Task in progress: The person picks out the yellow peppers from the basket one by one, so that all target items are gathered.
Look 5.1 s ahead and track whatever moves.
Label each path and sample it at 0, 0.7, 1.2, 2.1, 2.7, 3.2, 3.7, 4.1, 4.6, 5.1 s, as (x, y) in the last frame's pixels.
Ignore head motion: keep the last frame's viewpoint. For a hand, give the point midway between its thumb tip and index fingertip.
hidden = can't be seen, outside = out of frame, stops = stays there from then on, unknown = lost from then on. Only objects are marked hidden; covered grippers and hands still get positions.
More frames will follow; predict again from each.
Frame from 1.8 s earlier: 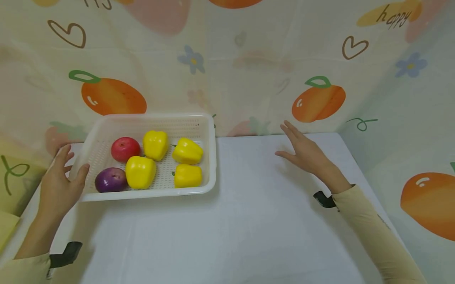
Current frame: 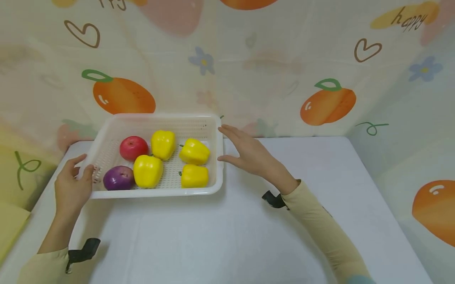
yellow bell pepper: (195, 176) (195, 176) (195, 176) (195, 175) (190, 173) (190, 159) (211, 142) (219, 136) (233, 135) (239, 137)
right hand: (215, 144) (187, 157) (176, 171) (179, 173) (183, 173) (184, 160) (204, 143) (212, 136) (225, 134) (232, 136)

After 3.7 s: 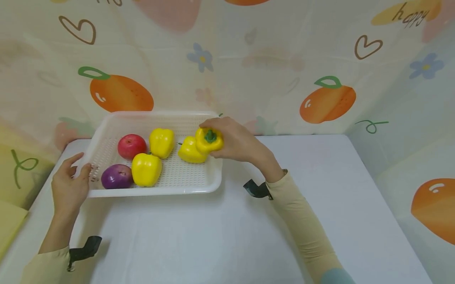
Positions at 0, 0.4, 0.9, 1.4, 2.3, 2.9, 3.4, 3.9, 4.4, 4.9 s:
yellow bell pepper: (209, 140) (218, 134) (231, 133) (238, 135) stops
right hand: (203, 141) (210, 135) (224, 132) (231, 135) (234, 138) (234, 136) (234, 136) (235, 134) (233, 125) (222, 120)

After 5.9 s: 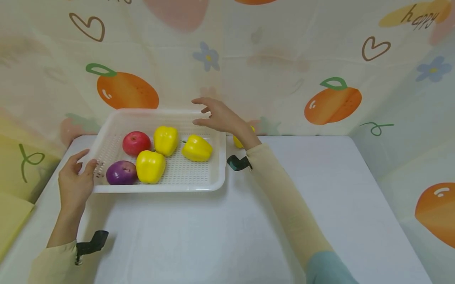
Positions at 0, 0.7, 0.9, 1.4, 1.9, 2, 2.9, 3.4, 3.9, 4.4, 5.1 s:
yellow bell pepper: (197, 148) (197, 148) (197, 148) (196, 150) (190, 149) (188, 148) (192, 139) (203, 132) (212, 124) (235, 117) (266, 121)
right hand: (189, 113) (180, 133) (178, 138) (181, 148) (176, 147) (174, 146) (185, 136) (197, 130) (205, 122) (228, 116) (261, 120)

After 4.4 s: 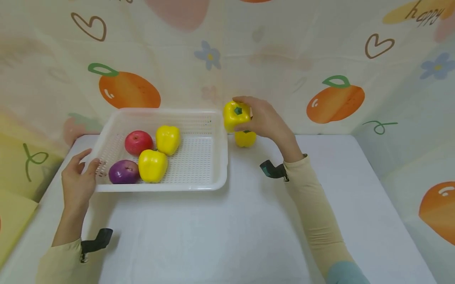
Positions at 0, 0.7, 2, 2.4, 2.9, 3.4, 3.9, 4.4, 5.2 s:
yellow bell pepper: (237, 116) (268, 120) (276, 133) stops
right hand: (229, 115) (263, 119) (273, 129) (273, 125) (263, 116) (240, 112) (218, 109) (200, 106) (173, 128)

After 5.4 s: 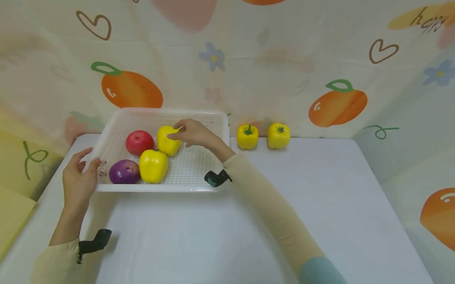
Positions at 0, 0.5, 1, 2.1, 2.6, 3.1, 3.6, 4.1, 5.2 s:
yellow bell pepper: (154, 166) (154, 166) (154, 166) (155, 167) (160, 149) (181, 130) (203, 121) (224, 118) (299, 117)
right hand: (169, 134) (159, 150) (151, 156) (148, 163) (155, 148) (177, 131) (199, 120) (221, 115) (296, 115)

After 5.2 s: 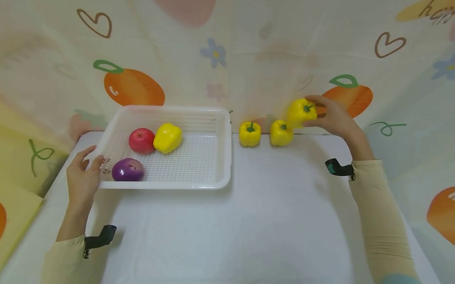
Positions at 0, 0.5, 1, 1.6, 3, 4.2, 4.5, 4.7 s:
yellow bell pepper: (302, 114) (316, 131) stops
right hand: (299, 112) (312, 129) (313, 130) (311, 121) (238, 112) (191, 117) (181, 121) (174, 125)

